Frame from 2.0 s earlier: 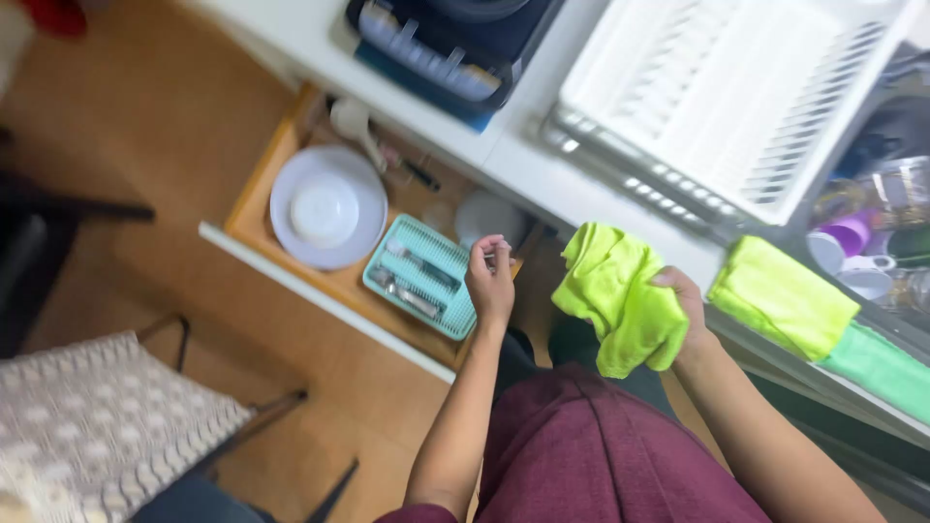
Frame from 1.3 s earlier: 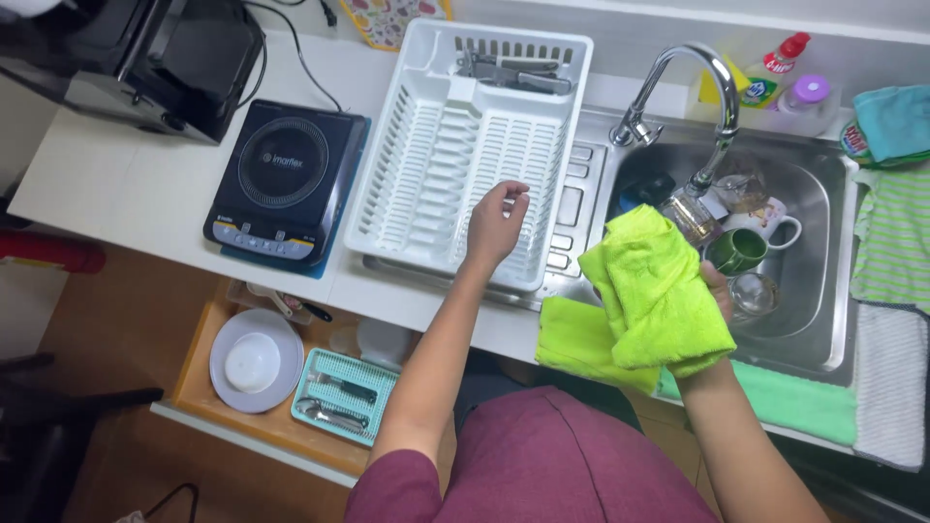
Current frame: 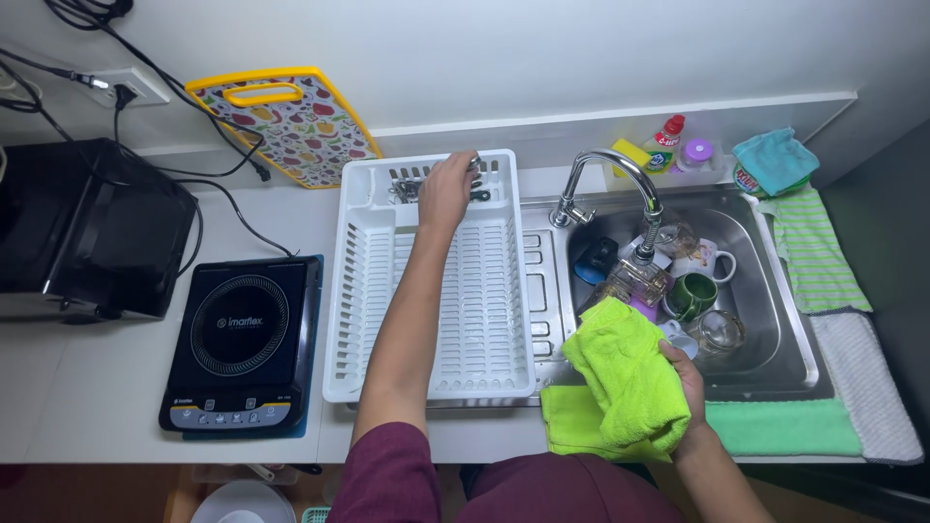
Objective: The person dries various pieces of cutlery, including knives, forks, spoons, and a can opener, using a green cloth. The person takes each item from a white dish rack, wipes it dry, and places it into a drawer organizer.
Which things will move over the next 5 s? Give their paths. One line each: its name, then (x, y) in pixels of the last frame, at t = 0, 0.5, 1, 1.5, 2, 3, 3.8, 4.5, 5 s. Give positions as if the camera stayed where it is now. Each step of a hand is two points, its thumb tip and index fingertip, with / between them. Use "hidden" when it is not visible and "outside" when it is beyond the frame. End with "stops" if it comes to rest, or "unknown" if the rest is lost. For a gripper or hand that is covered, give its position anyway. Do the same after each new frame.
lime green drying cloth: (628, 378) (553, 357) (566, 354) (580, 354) (572, 328) (647, 297) (673, 271) (669, 275) (656, 322)
steel kitchen knife: (472, 164) (480, 297) (498, 305) (507, 308) (547, 290) (639, 301) (641, 338) (608, 278) (638, 274)
white plastic dish rack: (433, 279) (447, 281) (461, 280) (473, 274) (476, 239) stops
left hand: (473, 171)/(472, 157) (488, 354)/(485, 330) (499, 354)/(490, 330) (500, 354)/(497, 333) (527, 340)/(531, 319) (632, 352)/(617, 342) (648, 351)/(631, 341) (613, 327)/(602, 325) (599, 300)/(584, 302)
right hand: (663, 341)/(617, 328) (534, 350)/(562, 324) (543, 334)/(562, 331) (559, 329)/(575, 331) (590, 295)/(564, 289) (647, 275)/(637, 266) (672, 250)/(668, 236) (687, 256)/(665, 247) (648, 297)/(634, 288)

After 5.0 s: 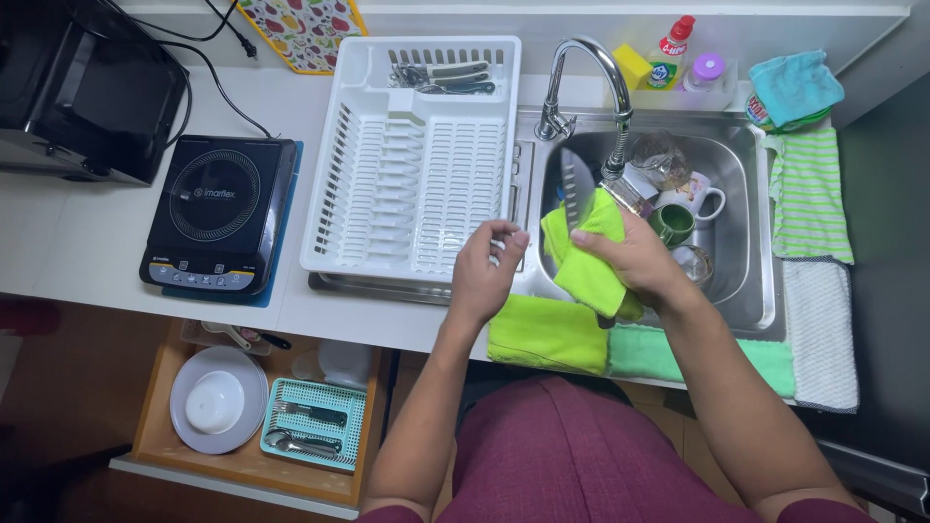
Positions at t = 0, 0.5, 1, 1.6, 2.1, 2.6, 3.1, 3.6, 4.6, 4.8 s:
lime green drying cloth: (586, 259) (573, 287) (575, 291) (551, 270) (590, 263) (555, 290) (564, 250) (578, 213) (650, 154) (592, 231)
steel kitchen knife: (575, 203) (530, 217) (526, 220) (503, 213) (463, 208) (509, 212) (527, 188) (563, 186) (568, 250) (561, 246)
left hand: (525, 234)/(516, 233) (507, 182)/(515, 198) (505, 183)/(513, 206) (474, 175)/(484, 195) (412, 164)/(424, 167) (474, 169)/(485, 180) (550, 227)/(567, 225) (566, 245)/(561, 233) (536, 284)/(552, 310) (534, 277)/(551, 303)
right hand: (579, 232)/(569, 219) (557, 288)/(547, 263) (553, 291)/(545, 265) (539, 284)/(553, 255) (594, 251)/(572, 237) (547, 281)/(527, 265) (554, 265)/(567, 228) (571, 220)/(586, 181) (649, 129)/(642, 123) (596, 191)/(568, 194)

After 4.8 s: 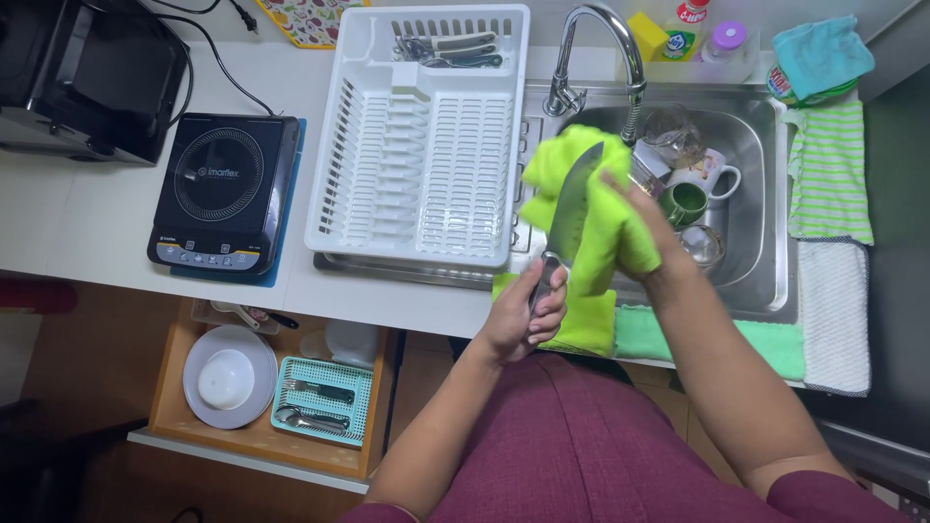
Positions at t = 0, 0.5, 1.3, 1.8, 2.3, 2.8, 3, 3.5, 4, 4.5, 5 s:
lime green drying cloth: (599, 211) (566, 228) (526, 237) (418, 378) (380, 400) (395, 391) (399, 388) (497, 320) (572, 288) (553, 277) (552, 233)
steel kitchen knife: (567, 225) (559, 197) (456, 322) (364, 410) (355, 390) (353, 377) (341, 356) stops
left hand: (537, 259)/(554, 286) (529, 256)/(545, 284) (452, 355)/(480, 347) (380, 407)/(389, 411) (367, 385)/(373, 391) (366, 382)/(360, 381) (341, 373)/(332, 372) (409, 251)/(410, 243) (464, 71)/(458, 56) (458, 22)/(434, 17) outside/(447, 5)
right hand: (604, 169)/(575, 171) (583, 205)/(569, 186) (520, 221)/(514, 202) (404, 375)/(401, 355) (363, 398)/(373, 374) (378, 389)/(394, 363) (385, 383)/(398, 359) (519, 283)/(479, 285) (604, 264)/(567, 253) (585, 262)/(559, 248) (587, 215)/(561, 197)

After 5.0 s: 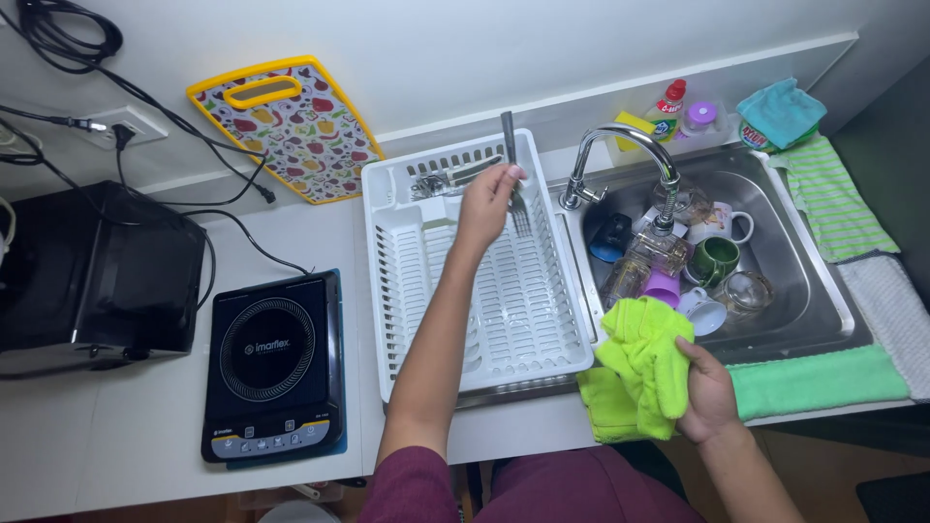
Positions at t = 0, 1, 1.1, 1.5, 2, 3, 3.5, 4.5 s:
lime green drying cloth: (645, 360) (781, 186) (770, 190) (733, 222) (674, 300) (764, 219) (694, 360) (718, 289)
all-steel fork: (514, 174) (769, 281) (760, 269) (748, 305) (725, 227) (688, 274) (684, 301) (732, 325)
left hand: (516, 170)/(524, 177) (711, 325)/(693, 359) (703, 318)/(685, 352) (711, 330)/(700, 363) (691, 331)/(690, 341) (672, 340)/(671, 378) (649, 305)/(638, 309) (701, 362)/(709, 382)
right hand: (682, 338)/(644, 324) (807, 149)/(775, 148) (791, 162)/(764, 153) (737, 204)/(725, 190) (693, 283)/(667, 268) (802, 190)/(746, 184) (688, 341)/(663, 329) (719, 272)/(707, 259)

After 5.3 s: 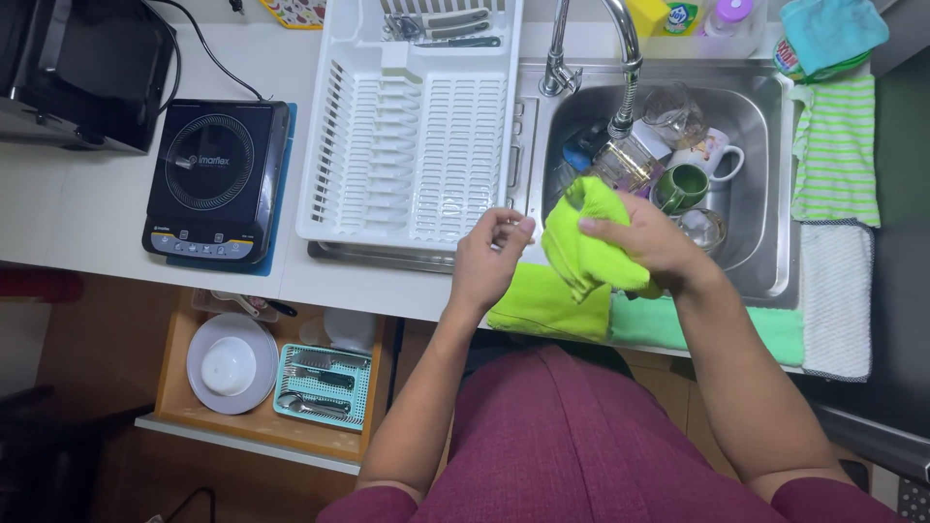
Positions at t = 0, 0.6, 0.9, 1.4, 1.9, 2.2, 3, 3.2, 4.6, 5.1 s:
lime green drying cloth: (590, 240) (559, 307) (513, 347) (438, 413) (413, 436) (411, 430) (453, 351) (523, 310) (586, 244) (631, 269)
all-steel fork: (524, 242) (480, 247) (344, 366) (326, 430) (317, 420) (322, 410) (304, 324) stops
fork with gray handle: hidden hidden hidden hidden hidden hidden (428, 95) (428, 95) (428, 95) outside
left hand: (539, 226)/(538, 232) (517, 249)/(538, 249) (386, 345)/(393, 334) (380, 411)/(390, 406) (371, 404)/(371, 400) (375, 401)/(373, 400) (388, 321)/(398, 315) (430, 279)/(441, 276) (494, 42)/(484, 9) (467, 39)/(473, 26)
right hand: (584, 221)/(571, 207) (544, 291)/(530, 276) (493, 338)/(491, 331) (416, 415)/(431, 396) (390, 439)/(411, 420) (390, 433)/(410, 414) (461, 327)/(448, 325) (541, 290)/(510, 282) (634, 216)/(593, 205) (679, 246)/(644, 235)

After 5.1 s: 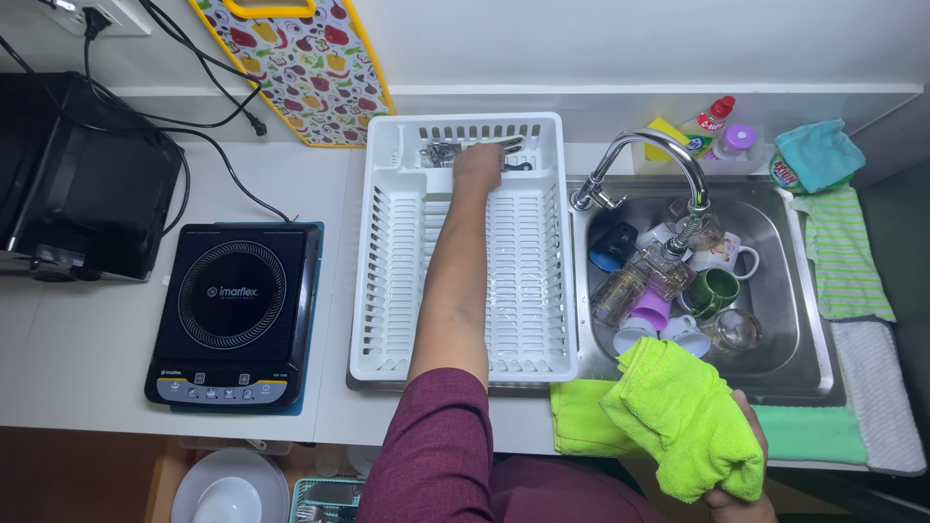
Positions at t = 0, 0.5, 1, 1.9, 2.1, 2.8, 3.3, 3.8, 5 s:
lime green drying cloth: (686, 418) (609, 337) (548, 308) (543, 333) (541, 368) (602, 262) (653, 216) (579, 273) (559, 371)
fork with gray handle: (491, 142) (599, 255) (583, 262) (554, 287) (514, 306) (600, 343) (581, 312) (579, 343) (530, 332)
left hand: (490, 177)/(495, 166) (566, 286)/(571, 280) (542, 352)/(543, 362) (521, 326)/(496, 304) (502, 286)/(515, 292) (577, 340)/(575, 353) (557, 338)/(558, 368) (574, 340)/(581, 364) (507, 298)/(507, 298)
right hand: (741, 394)/(693, 378) (657, 295)/(591, 284) (570, 275)/(540, 268) (541, 317)/(532, 304) (529, 352)/(516, 335) (614, 241)/(606, 233) (669, 193)/(660, 181) (590, 259)/(586, 243) (544, 363)/(534, 353)

